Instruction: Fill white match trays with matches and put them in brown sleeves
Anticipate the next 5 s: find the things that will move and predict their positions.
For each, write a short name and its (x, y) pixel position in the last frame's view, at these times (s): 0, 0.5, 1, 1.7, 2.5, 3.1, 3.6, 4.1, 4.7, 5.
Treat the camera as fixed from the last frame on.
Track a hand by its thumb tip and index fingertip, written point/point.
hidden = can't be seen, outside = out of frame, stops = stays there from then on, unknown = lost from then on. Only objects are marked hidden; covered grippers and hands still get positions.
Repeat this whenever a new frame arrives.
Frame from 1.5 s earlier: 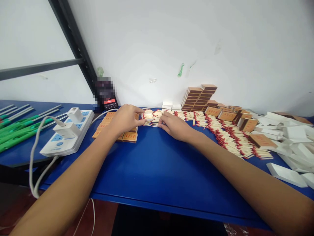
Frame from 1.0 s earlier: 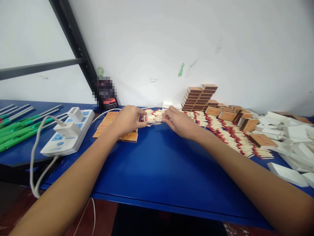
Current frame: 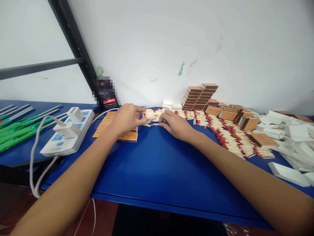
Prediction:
left hand: (146, 118)/(145, 112) (147, 120)/(146, 115) (147, 121)/(147, 118) (146, 116)/(145, 110) (144, 115)/(145, 110) (145, 116)/(144, 110) (150, 123)/(152, 119) (143, 116)/(143, 111) stops
right hand: (161, 123)/(160, 123) (164, 120)/(164, 122) (164, 123)/(164, 125) (160, 121)/(159, 122) (149, 127)/(148, 128) (153, 126)/(154, 127) (156, 117)/(157, 118) (150, 125)/(149, 126) (151, 124)/(151, 126) (158, 123)/(158, 125)

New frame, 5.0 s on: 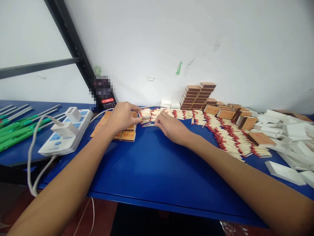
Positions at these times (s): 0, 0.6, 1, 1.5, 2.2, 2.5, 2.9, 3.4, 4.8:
white match tray: (145, 114) (152, 118) (145, 114) (147, 116) (153, 118) (156, 124) (160, 131) stops
left hand: (141, 117)/(141, 110) (148, 122)/(149, 116) (142, 115)/(143, 110) (144, 119)/(144, 112) (150, 123)/(150, 116) (153, 128)/(154, 121) (160, 130)/(159, 130) (159, 129)/(159, 130) (161, 136)/(159, 131)
right hand: (156, 123)/(156, 125) (158, 114)/(157, 116) (150, 124)/(149, 124) (158, 118)/(157, 119) (159, 116)/(161, 118) (159, 118)/(163, 121) (166, 128)/(166, 129) (169, 131)/(165, 132) (213, 111)/(216, 107)

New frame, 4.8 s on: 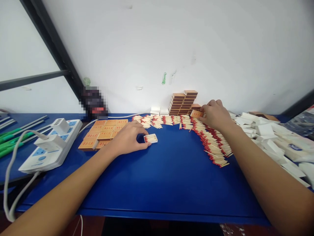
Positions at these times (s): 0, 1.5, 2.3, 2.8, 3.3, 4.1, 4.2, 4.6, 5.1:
white match tray: (151, 138) (150, 137) (151, 136) (149, 135) (149, 129) hidden hidden hidden hidden
brown matchbox sleeve: (198, 115) (163, 137) (162, 134) (159, 133) (158, 128) (155, 129) (154, 130) (152, 130) (98, 144)
left hand: (151, 144)/(149, 138) (150, 141)/(148, 136) (151, 141)/(150, 136) (154, 141)/(152, 131) (151, 130)/(150, 127) (152, 126)/(153, 129) (152, 126)/(153, 132) (153, 138)/(153, 126) (93, 148)/(98, 139)
right hand: (199, 117)/(201, 112) (166, 143)/(165, 136) (165, 140)/(165, 132) (162, 138)/(162, 131) (160, 135)/(162, 126) (157, 138)/(157, 128) (156, 138)/(157, 127) (154, 139)/(155, 128) (159, 133)/(159, 130)

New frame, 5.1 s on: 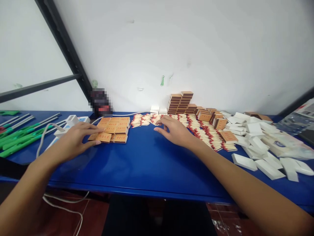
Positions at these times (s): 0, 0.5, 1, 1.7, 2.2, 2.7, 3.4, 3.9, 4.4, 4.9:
brown matchbox sleeve: (104, 137) (107, 132) (107, 136) stops
white match tray: (163, 110) (163, 110) (160, 108) (153, 133) (155, 133) stops
left hand: (100, 140)/(104, 133) (119, 137)/(120, 121) (151, 129)/(153, 128) (153, 135)/(154, 127) (155, 137)/(156, 129) (155, 136)/(154, 132) (155, 138)/(155, 133) (153, 138)/(154, 134) (154, 138)/(155, 135) (154, 139)/(157, 124)
right hand: (156, 129)/(156, 126) (167, 119)/(167, 123) (159, 109)/(159, 108) (159, 136)/(158, 136) (169, 122)/(169, 123) (168, 123)/(168, 125) (159, 131)/(160, 133) (159, 125)/(161, 126) (164, 126)/(166, 128) (156, 132)/(158, 134)

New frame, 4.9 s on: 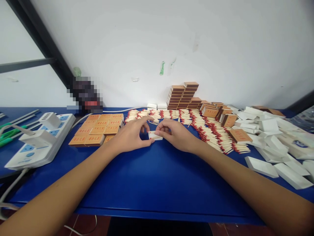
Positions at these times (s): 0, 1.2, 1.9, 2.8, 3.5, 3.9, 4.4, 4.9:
left hand: (152, 141)/(155, 122) (149, 138)/(157, 119) (147, 138)/(154, 118) (150, 139)/(156, 118) (148, 139)/(156, 118) (148, 139)/(155, 117) (147, 138)/(154, 113) (147, 138)/(154, 114)
right hand: (155, 132)/(157, 134) (162, 131)/(165, 132) (153, 125)/(153, 125) (154, 135)/(157, 134) (157, 124)/(160, 125) (158, 125)/(161, 125) (156, 129)/(156, 129) (159, 123)/(157, 124)

